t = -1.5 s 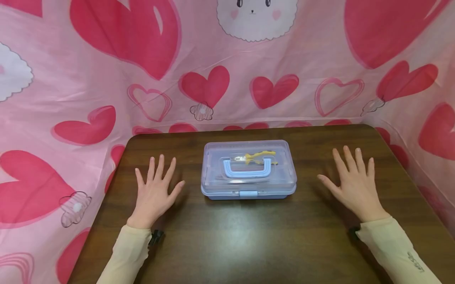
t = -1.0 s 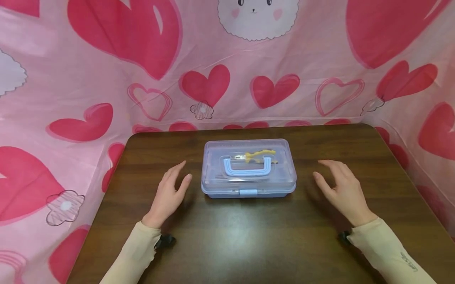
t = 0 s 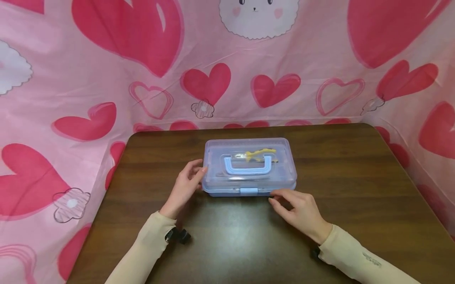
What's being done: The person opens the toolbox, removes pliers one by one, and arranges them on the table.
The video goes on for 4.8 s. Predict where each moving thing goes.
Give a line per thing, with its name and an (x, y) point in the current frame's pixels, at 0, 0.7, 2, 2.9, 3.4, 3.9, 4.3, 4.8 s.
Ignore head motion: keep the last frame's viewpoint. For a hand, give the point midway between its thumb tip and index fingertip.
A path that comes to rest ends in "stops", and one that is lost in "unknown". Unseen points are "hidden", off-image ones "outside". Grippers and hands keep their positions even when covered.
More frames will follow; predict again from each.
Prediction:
right hand: (271, 201) (257, 200) (254, 195) (256, 200) (255, 209) (255, 208) (253, 206) (258, 206)

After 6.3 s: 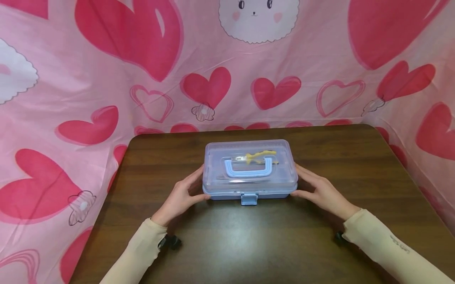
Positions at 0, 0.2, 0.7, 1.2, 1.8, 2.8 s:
left hand: (208, 182) (207, 182) (203, 179) (201, 169) (199, 148) (199, 131)
right hand: (294, 182) (294, 182) (297, 177) (299, 166) (302, 145) (296, 131)

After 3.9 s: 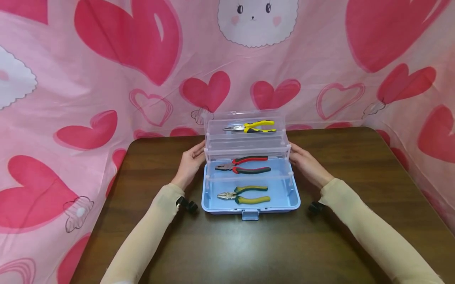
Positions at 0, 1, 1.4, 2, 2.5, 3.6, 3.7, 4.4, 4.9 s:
left hand: (207, 146) (208, 149) (207, 155) (204, 175) (206, 181) stops
right hand: (285, 146) (285, 148) (286, 148) (290, 133) (275, 126) (252, 121) stops

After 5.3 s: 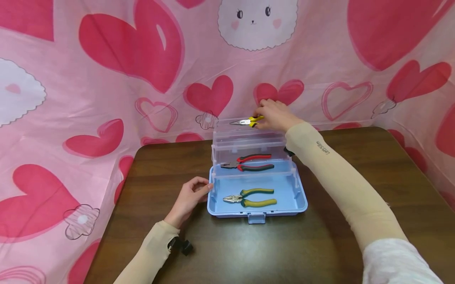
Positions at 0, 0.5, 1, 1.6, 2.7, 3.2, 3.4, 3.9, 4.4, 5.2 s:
yellow needle-nose pliers: (255, 121) (263, 121) (276, 127) (301, 138) (361, 169) (383, 175) (388, 175) (389, 174) (389, 174) hidden
right hand: (256, 123) (265, 123) (279, 130) (305, 141) (367, 173) (390, 179) (395, 181) (397, 179) (398, 180) (366, 166)

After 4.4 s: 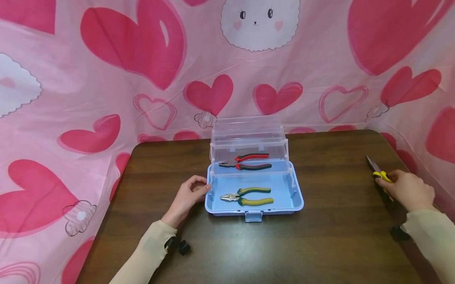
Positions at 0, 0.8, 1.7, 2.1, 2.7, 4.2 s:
right hand: (390, 181) (360, 166) (300, 164) (283, 164) (259, 163) (244, 167)

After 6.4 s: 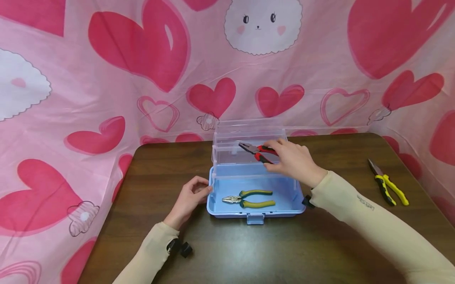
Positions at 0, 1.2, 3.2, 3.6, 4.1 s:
red and black pliers: (262, 154) (318, 170) (355, 176) stops
right hand: (266, 158) (324, 175) (363, 185) (361, 181) (361, 181)

